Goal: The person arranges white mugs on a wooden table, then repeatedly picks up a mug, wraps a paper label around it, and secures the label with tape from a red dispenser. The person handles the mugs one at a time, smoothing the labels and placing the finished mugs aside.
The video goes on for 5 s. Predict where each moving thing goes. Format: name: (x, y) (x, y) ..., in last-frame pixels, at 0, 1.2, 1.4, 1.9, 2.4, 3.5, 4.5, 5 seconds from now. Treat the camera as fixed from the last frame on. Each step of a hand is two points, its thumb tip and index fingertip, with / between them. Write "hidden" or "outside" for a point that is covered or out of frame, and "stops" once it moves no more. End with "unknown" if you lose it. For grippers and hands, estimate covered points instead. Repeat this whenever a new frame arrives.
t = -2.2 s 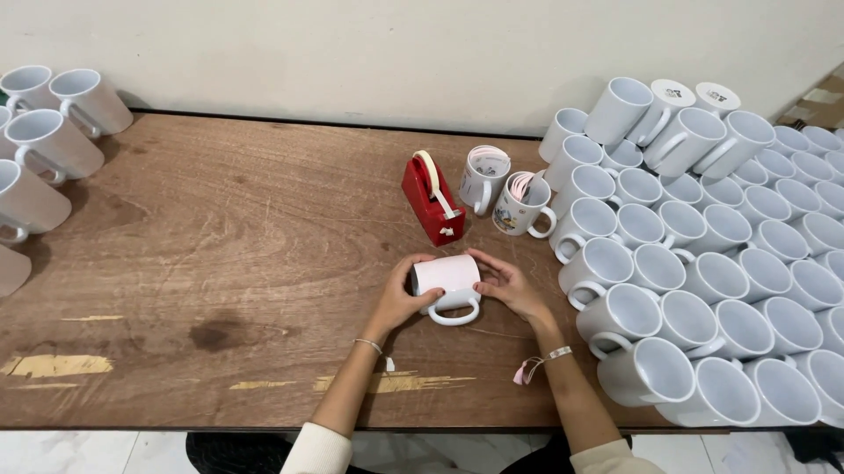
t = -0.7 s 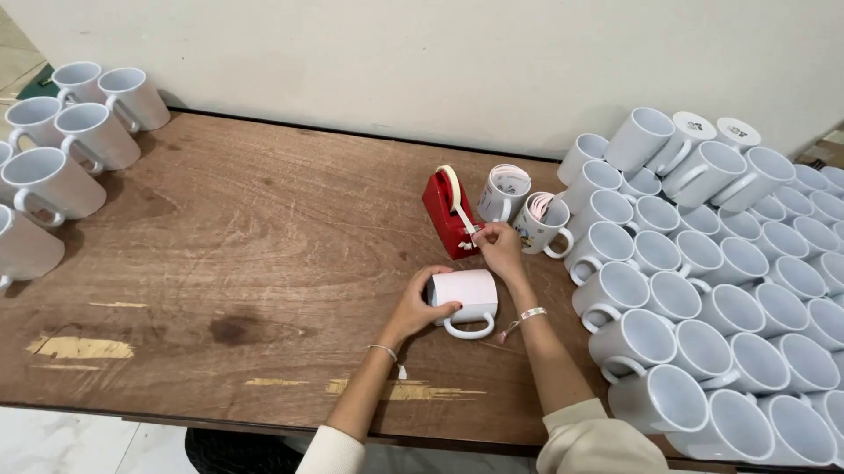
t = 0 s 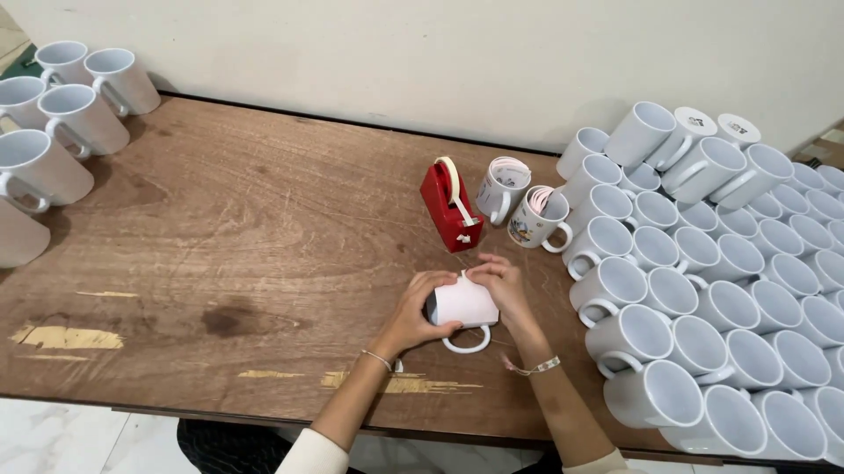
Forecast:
white ceramic mug: (463, 307) (457, 305) (455, 306) (460, 287) stops
pale pink paper label: (466, 302) (455, 302) (454, 302) (461, 275) stops
left hand: (464, 327)/(456, 282) (462, 325)/(454, 281) (462, 322)/(454, 279) (455, 291)/(447, 262) stops
right hand: (469, 275)/(469, 272) (466, 292)/(460, 281) (464, 291)/(464, 284) (468, 213)/(470, 210) (479, 215)/(475, 217) (486, 257)/(486, 253) (464, 301)/(489, 267) (465, 301)/(489, 266)

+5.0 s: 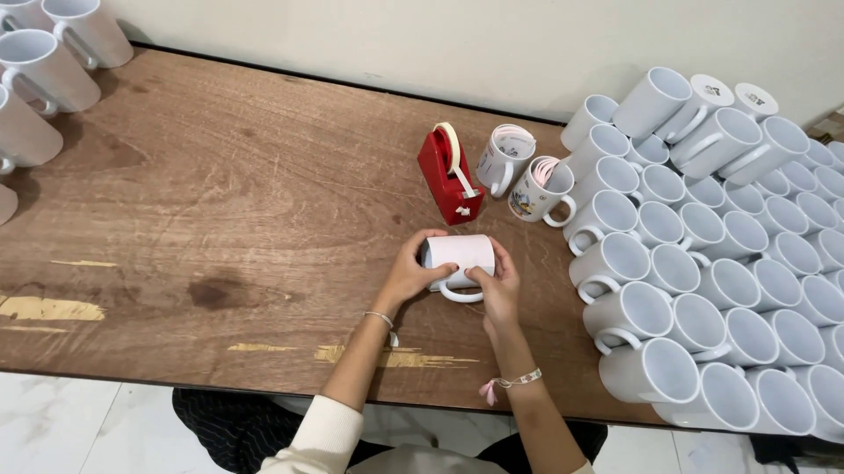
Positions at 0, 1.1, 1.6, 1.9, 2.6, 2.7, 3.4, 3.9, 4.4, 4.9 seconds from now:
white ceramic mug: (459, 263) (435, 251) (317, 202) (292, 175) (283, 187) stops
white ceramic mug: (717, 142) (717, 142) (717, 142) (717, 142) (717, 142) (717, 142) (743, 136) (470, 238) (451, 271) (452, 270)
pale pink paper label: (460, 253) (441, 271) hidden hidden hidden hidden hidden hidden hidden hidden
left hand: (456, 271)/(446, 236) (412, 203)/(413, 211) (294, 208)/(281, 200) (274, 189)/(266, 185) (633, 144)/(637, 120) (711, 159)/(717, 139) (729, 132)/(721, 117) (456, 237)/(457, 216) (436, 273)/(438, 248) (434, 271)/(434, 245)
right hand: (464, 275)/(489, 239) (464, 249)/(463, 243) (335, 223)/(331, 227) (305, 198)/(303, 205) (682, 155)/(693, 153) (743, 177)/(753, 174) (702, 185)/(794, 123) (492, 232)/(496, 204) (497, 234)/(505, 219) (540, 175)/(542, 176)

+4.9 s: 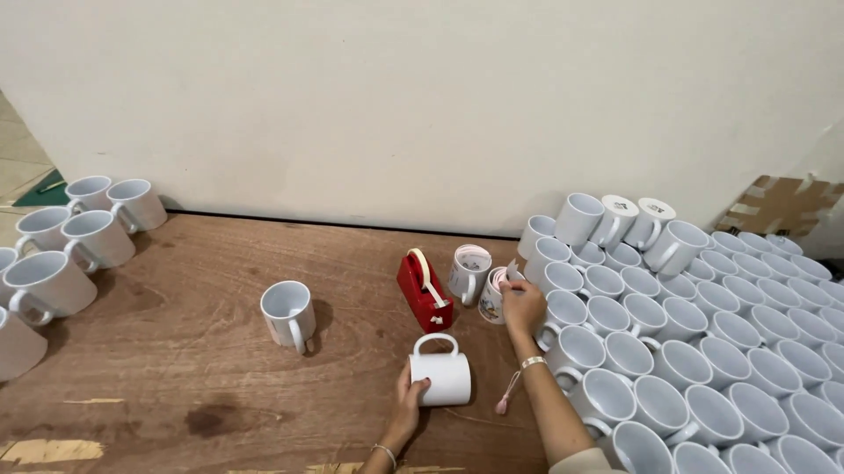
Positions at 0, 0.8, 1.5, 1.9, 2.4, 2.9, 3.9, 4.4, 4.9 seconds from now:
pale pink paper label: (509, 274) (434, 380) (439, 372) (440, 373) (440, 372) (441, 374) (444, 381) stops
left hand: (424, 380)/(422, 355) (433, 371)/(433, 358) (435, 388)/(407, 347) (442, 399)/(432, 358) (440, 400)/(431, 357) (440, 402)/(432, 361) stops
right hand: (504, 285)/(507, 286) (425, 378)/(421, 348) (441, 388)/(448, 353) (467, 384)/(479, 348) (478, 391)/(483, 361) (482, 388)/(495, 357) (443, 300)/(449, 297) (445, 302)/(443, 299) (452, 317)/(450, 315)

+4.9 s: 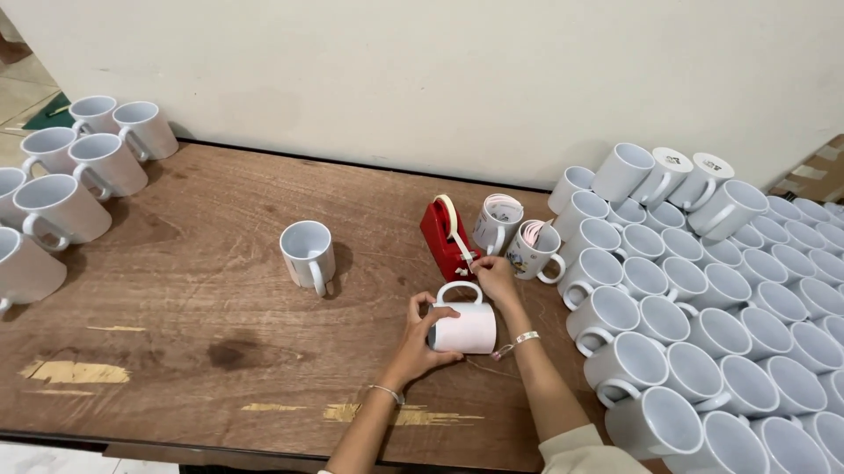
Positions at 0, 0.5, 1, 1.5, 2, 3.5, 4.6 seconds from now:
white ceramic mug: (462, 327) (461, 324) (462, 322) (460, 322) (461, 323) (440, 311) (438, 307)
pale pink paper label: (464, 332) (464, 330) (463, 328) (456, 333) (454, 332) (443, 311) (439, 307)
left hand: (463, 356)/(456, 314) (463, 357)/(455, 313) (464, 355)/(455, 311) (464, 357)/(455, 315) (460, 356)/(457, 317) (451, 331)/(434, 338) (447, 326)/(430, 333)
right hand: (474, 268)/(472, 265) (508, 308)/(507, 305) (491, 317)/(489, 315) (466, 317)/(469, 313) (462, 324)/(458, 301) (468, 249)/(465, 244) (485, 292)/(483, 287)

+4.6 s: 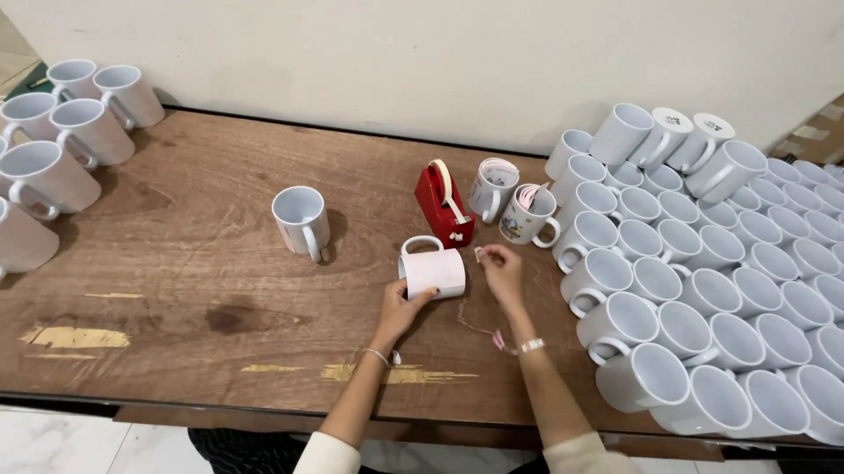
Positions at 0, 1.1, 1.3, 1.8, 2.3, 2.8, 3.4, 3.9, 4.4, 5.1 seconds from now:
white ceramic mug: (433, 271) (432, 268) (431, 268) (431, 266) (430, 266) (428, 270) (443, 288) (457, 295) (448, 298) (448, 291)
pale pink paper label: (434, 271) (434, 267) (434, 267) (432, 266) (431, 265) (429, 263) hidden hidden (451, 303) hidden
left hand: (442, 289)/(426, 297) (438, 289)/(426, 292) (438, 289)/(427, 292) (437, 283)/(428, 286) (439, 280)/(429, 281) (431, 270)/(424, 275) (436, 277)/(433, 274) (440, 282)/(438, 282) (421, 259)/(444, 277) (437, 318)/(448, 310)
right hand: (480, 257)/(479, 252) (444, 288)/(450, 283) (444, 286)/(463, 288) (439, 276)/(460, 256) (434, 287)/(457, 255) (449, 282)/(457, 256) (470, 258)/(459, 292) (487, 265)/(473, 305) (481, 286)/(478, 253) (500, 226)/(494, 219)

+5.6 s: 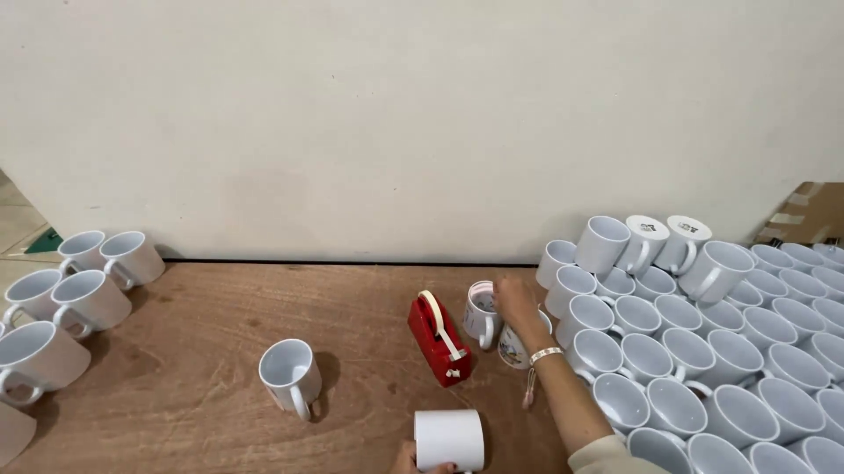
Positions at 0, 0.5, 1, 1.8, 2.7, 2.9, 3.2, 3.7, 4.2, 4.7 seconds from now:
white ceramic mug: (448, 440) (451, 442) (454, 447) (455, 455) stops
pale pink paper label: (491, 291) (479, 355) (453, 447) (457, 449) stops
left hand: (453, 465)/(446, 454) (457, 464)/(452, 454) (444, 438)/(439, 434) (460, 470)/(447, 422) (463, 472)/(447, 422) outside/(447, 423) (464, 473)/(447, 424) (462, 473)/(447, 425) outside/(447, 424) outside/(448, 432)
right hand: (501, 294)/(498, 293) (499, 347)/(492, 342) (454, 472)/(448, 451) (503, 444)/(495, 410) (503, 468)/(504, 419) outside/(506, 418) (482, 407)/(484, 379) (458, 345)/(456, 342) (468, 371)/(463, 371) (473, 425)/(468, 421)

